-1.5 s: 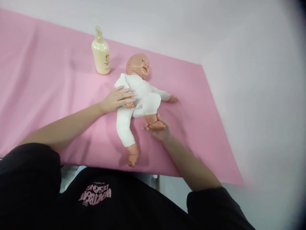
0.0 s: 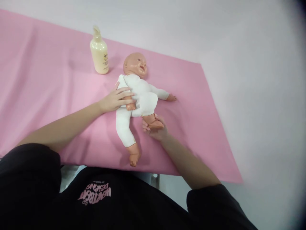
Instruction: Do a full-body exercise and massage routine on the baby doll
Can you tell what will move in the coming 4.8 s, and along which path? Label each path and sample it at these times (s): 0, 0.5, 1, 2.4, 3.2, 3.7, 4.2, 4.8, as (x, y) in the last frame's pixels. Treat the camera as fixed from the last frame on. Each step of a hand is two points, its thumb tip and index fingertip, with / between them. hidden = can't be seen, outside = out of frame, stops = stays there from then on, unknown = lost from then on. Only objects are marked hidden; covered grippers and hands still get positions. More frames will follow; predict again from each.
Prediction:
right hand: (152, 114)/(144, 118) (154, 150)/(138, 148) (161, 141)/(143, 142) (151, 144)/(134, 144) (151, 112)/(144, 120) (146, 145)/(138, 150) (162, 149)/(144, 143) (150, 117)/(142, 122)

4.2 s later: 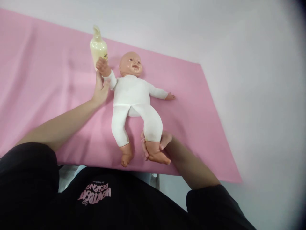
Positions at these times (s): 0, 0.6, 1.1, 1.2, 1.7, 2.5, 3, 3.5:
right hand: (161, 149)/(143, 142) (150, 116)/(141, 121) (148, 147)/(133, 141) (146, 147)/(133, 143) (147, 145)/(132, 138) (144, 123)/(139, 119) (160, 100)/(154, 98) (169, 87)/(164, 87)

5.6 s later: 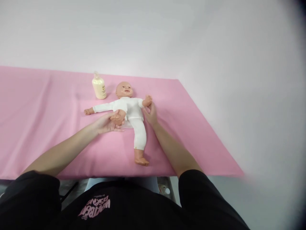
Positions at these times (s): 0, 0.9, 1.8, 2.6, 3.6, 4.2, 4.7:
left hand: (120, 111)/(124, 119) (125, 132)/(125, 138) (120, 115)/(126, 120) (107, 150)/(121, 150) (120, 113)/(124, 123) unknown

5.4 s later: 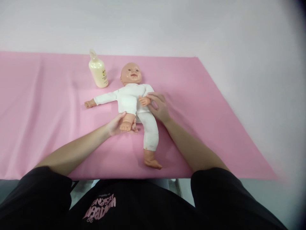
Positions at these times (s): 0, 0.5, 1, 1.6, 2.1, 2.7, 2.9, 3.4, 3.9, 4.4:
left hand: (126, 110)/(134, 123) (120, 158)/(132, 157) (114, 117)/(125, 124) (122, 123)/(133, 127) (123, 153)/(137, 146) (121, 125)/(130, 127) (125, 123)/(134, 124) (117, 143)/(132, 139) unknown
right hand: (147, 103)/(146, 97) (171, 91)/(176, 85) (155, 98)/(160, 89) (151, 100)/(155, 89) (169, 92)/(182, 87) (151, 99)/(155, 88) (148, 103)/(144, 97) (154, 98)/(161, 84) (169, 91)/(180, 85) (154, 99)/(157, 87)

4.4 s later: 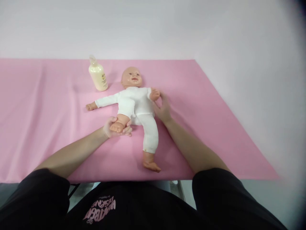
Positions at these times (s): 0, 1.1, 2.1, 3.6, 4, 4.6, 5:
left hand: (115, 119)/(123, 127) (115, 156)/(129, 149) (120, 128)/(133, 133) (126, 114)/(133, 123) (115, 149)/(129, 149) (116, 142)/(129, 145) (122, 115)/(128, 125)
right hand: (153, 101)/(155, 90) (168, 94)/(177, 86) (151, 102)/(153, 92) (147, 105)/(142, 102) (166, 94)/(175, 86) (166, 94)/(176, 86) (149, 104)/(149, 96)

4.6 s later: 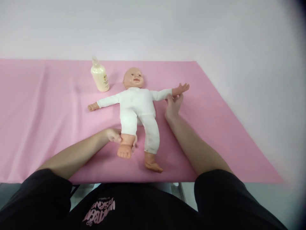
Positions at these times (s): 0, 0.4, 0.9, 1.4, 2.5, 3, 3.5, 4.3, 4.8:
left hand: (118, 142)/(130, 146) (124, 115)/(130, 126) (122, 138)/(132, 142) (126, 165)/(137, 158) (119, 166)/(133, 160) (118, 108)/(122, 121) (122, 107)/(127, 122) (112, 144)/(126, 147) (105, 164)/(123, 165)
right hand: (168, 95)/(178, 87) (151, 105)/(151, 97) (158, 99)/(164, 89) (168, 95)/(177, 88) (169, 94)/(177, 88) (161, 96)/(170, 86) (149, 105)/(146, 99) (161, 96)/(166, 88) (170, 93)/(173, 89)

